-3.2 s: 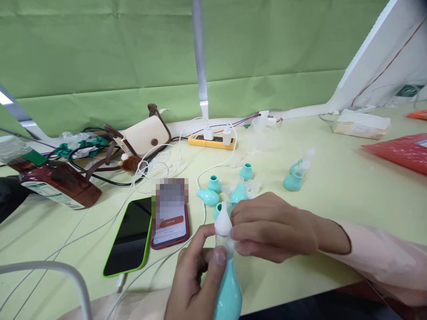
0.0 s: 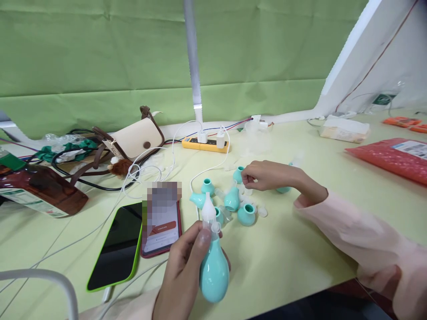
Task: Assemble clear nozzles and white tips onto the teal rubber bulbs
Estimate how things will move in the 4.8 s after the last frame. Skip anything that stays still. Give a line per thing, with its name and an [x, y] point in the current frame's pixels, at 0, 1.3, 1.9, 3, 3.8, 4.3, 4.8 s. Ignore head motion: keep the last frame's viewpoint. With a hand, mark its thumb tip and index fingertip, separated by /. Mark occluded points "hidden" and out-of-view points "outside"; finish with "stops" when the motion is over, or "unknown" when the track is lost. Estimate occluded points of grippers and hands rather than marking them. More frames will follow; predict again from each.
teal rubber bulb: [214, 274] [211, 255] [205, 246] [236, 300] [224, 240] [223, 236] [220, 237]
teal rubber bulb: [284, 173] [284, 173] [284, 173] [284, 173] [284, 173] [284, 173] [270, 171]
clear plastic nozzle: [211, 229] [221, 226] [218, 221] [245, 207] [221, 192] stops
clear plastic nozzle: [294, 167] [294, 167] [294, 167] [294, 167] [294, 167] [288, 164] [282, 161]
white cone tip: [208, 209] [241, 191] [235, 181] hidden hidden hidden hidden
left hand: [209, 226]/[216, 236] [227, 242]/[228, 242] [220, 231]/[218, 250] [256, 299]/[256, 295] [227, 243]/[231, 227] [225, 245]/[229, 233] [227, 256]/[234, 243]
right hand: [252, 184]/[252, 186] [224, 201]/[253, 201] [220, 185]/[246, 182] [232, 202]/[260, 207] [224, 182]/[228, 183] [294, 164]/[294, 151] [296, 160]/[289, 160]

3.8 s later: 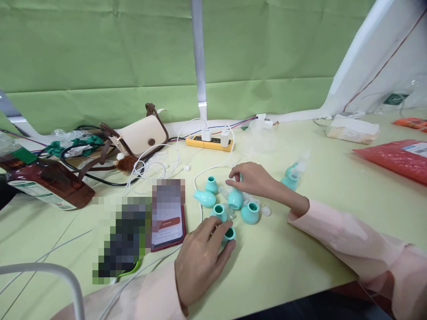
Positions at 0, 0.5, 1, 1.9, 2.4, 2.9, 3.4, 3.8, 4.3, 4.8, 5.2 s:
teal rubber bulb: [291, 172] [291, 172] [276, 170] [226, 290] [223, 273] [221, 262] [226, 266] [224, 211] [222, 184] stops
clear plastic nozzle: [301, 165] [295, 162] [289, 160] [243, 276] [230, 231] [237, 232] [248, 249] [264, 177] [241, 189] [243, 240] [243, 251]
white cone tip: [305, 156] [303, 154] [301, 152] [256, 263] [272, 186] hidden hidden hidden hidden hidden hidden
small translucent valve cap: hidden hidden hidden hidden [230, 237] [244, 236] hidden hidden hidden [252, 238] [254, 242]
left hand: [230, 240]/[234, 225] [229, 242]/[232, 230] [231, 252]/[238, 239] unknown
right hand: [228, 180]/[232, 181] [299, 164]/[300, 151] [303, 159]/[295, 159] [233, 235]/[261, 264] [274, 189]/[279, 183] [240, 213]/[250, 208] [237, 239]/[270, 238] [247, 166]/[274, 182] [226, 205]/[255, 198] [260, 265]/[255, 234] [271, 254]/[262, 248]

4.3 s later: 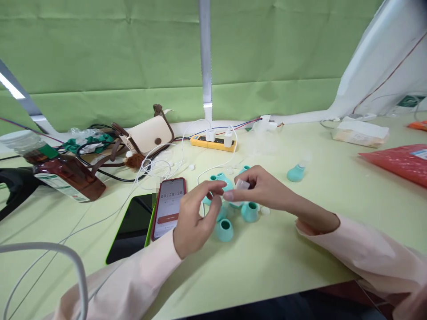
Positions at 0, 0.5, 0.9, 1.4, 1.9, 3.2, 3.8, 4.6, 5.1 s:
teal rubber bulb: [296, 173] [296, 173] [296, 173] [296, 173] [296, 173] [296, 173] [296, 173] [280, 161] [229, 232]
clear plastic nozzle: [240, 188] [239, 231] [239, 240] [232, 233] [230, 227] [214, 209] hidden hidden hidden
clear plastic nozzle: [304, 164] [304, 164] [304, 164] [304, 164] [304, 164] [304, 164] [304, 164] [293, 151] [258, 217]
white cone tip: [308, 157] [308, 157] [308, 157] [308, 157] [308, 157] hidden hidden [302, 143] [276, 204]
small translucent valve cap: hidden [247, 230] [248, 233] [241, 224] [239, 220] [262, 179] hidden hidden hidden
left hand: [221, 197]/[231, 188] [242, 224]/[247, 219] [242, 228]/[245, 239] [235, 222]/[233, 231] [232, 220]/[233, 224] [214, 208]/[218, 201] [209, 224]/[213, 226] [206, 225]/[208, 227] [230, 226]/[229, 198]
right hand: [226, 202]/[254, 196] [252, 252]/[249, 225] [262, 243]/[255, 238] [253, 233]/[253, 242] [248, 220]/[251, 230] [272, 182]/[273, 183] [305, 158]/[305, 146] [297, 150]/[294, 145] [269, 222]/[268, 208]

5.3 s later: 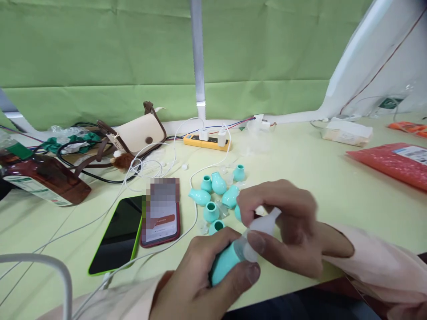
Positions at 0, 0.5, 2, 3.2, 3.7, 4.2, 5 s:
teal rubber bulb: [225, 265] [227, 253] [213, 258] [207, 288] [207, 289] [202, 265] [198, 255]
clear plastic nozzle: [247, 247] [248, 236] [225, 219] [228, 229] [232, 239] [222, 217] [219, 215]
white cone tip: [265, 224] [267, 198] hidden hidden hidden hidden hidden
small translucent valve cap: [250, 253] [247, 243] [231, 224] [234, 234] hidden hidden hidden
left hand: [249, 254]/[248, 252] [246, 256]/[247, 249] [230, 244]/[218, 232] [240, 252]/[214, 241] [244, 261]/[222, 238] [233, 232]/[212, 223] [229, 231]/[210, 220]
right hand: [244, 238]/[254, 238] [235, 198]/[264, 216] [242, 229]/[250, 245] [244, 230]/[243, 232] [248, 245]/[249, 243] [236, 219]/[237, 228] [240, 218]/[234, 226]

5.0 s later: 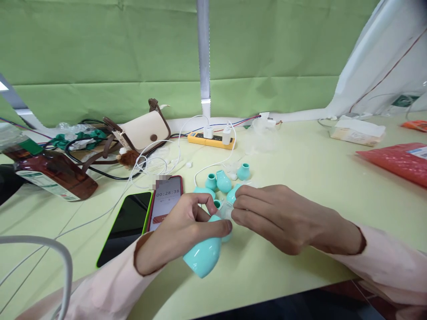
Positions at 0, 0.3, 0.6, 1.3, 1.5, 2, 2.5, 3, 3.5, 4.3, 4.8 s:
teal rubber bulb: [204, 252] [203, 253] [205, 265] [201, 254] [202, 255] [203, 267] [211, 267] [218, 245] [226, 241] [272, 293] [251, 277]
clear plastic nozzle: [225, 212] [227, 214] [231, 224] [224, 212] [224, 213] [232, 221] [239, 233] [250, 219] [250, 229] [248, 230] [250, 225]
small translucent valve cap: hidden hidden hidden hidden hidden hidden hidden [246, 228] [240, 237] [245, 241] [241, 231]
left hand: [236, 229]/[217, 217] [238, 229]/[216, 220] [240, 248]/[221, 233] [230, 230]/[215, 220] [232, 229]/[216, 218] [243, 244]/[223, 230] [254, 250]/[247, 237] [238, 236]/[245, 214] [252, 254]/[254, 244] [240, 244]/[247, 267] [229, 235]/[252, 242]
right hand: [247, 216]/[240, 225] [241, 210]/[238, 213] [247, 238]/[247, 237] [245, 220]/[237, 228] [251, 223]/[245, 232] [248, 223]/[244, 226] [251, 238]/[251, 241] [248, 254]/[229, 204] [249, 253]/[232, 218] [256, 260]/[241, 241] [252, 251]/[244, 237]

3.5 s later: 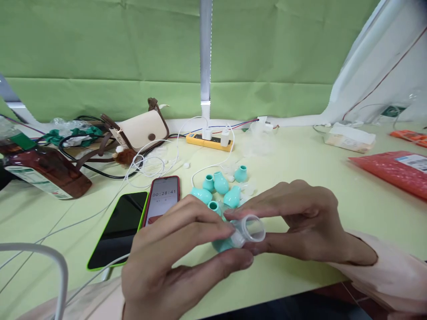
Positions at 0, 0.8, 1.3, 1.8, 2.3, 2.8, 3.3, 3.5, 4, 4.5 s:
teal rubber bulb: [223, 242] [268, 294] [248, 279] [247, 280] [255, 277] [258, 242] [271, 191] [262, 186] [256, 192] [254, 201]
clear plastic nozzle: [248, 230] [246, 232] [248, 226] [245, 227] [238, 223] [230, 201] [249, 165] [242, 164] [234, 174] [225, 198]
small translucent valve cap: [238, 238] [243, 242] [239, 232] [236, 234] [235, 233] [226, 207] hidden hidden hidden hidden
left hand: [249, 255]/[251, 245] [238, 245]/[244, 268] [227, 236]/[249, 243] [229, 240]/[243, 248] [226, 240]/[232, 248] [225, 209]/[223, 219] [208, 200]/[210, 205] [202, 201]/[206, 207] [200, 204]/[210, 210] [196, 180]/[206, 195]
right hand: [246, 254]/[231, 219] [253, 262]/[238, 242] [249, 253]/[242, 239] [245, 253]/[240, 242] [244, 245]/[231, 228] [240, 204]/[227, 208] [255, 163]/[242, 168] [248, 162]/[232, 167] [237, 167]/[226, 179] [233, 219]/[219, 197]

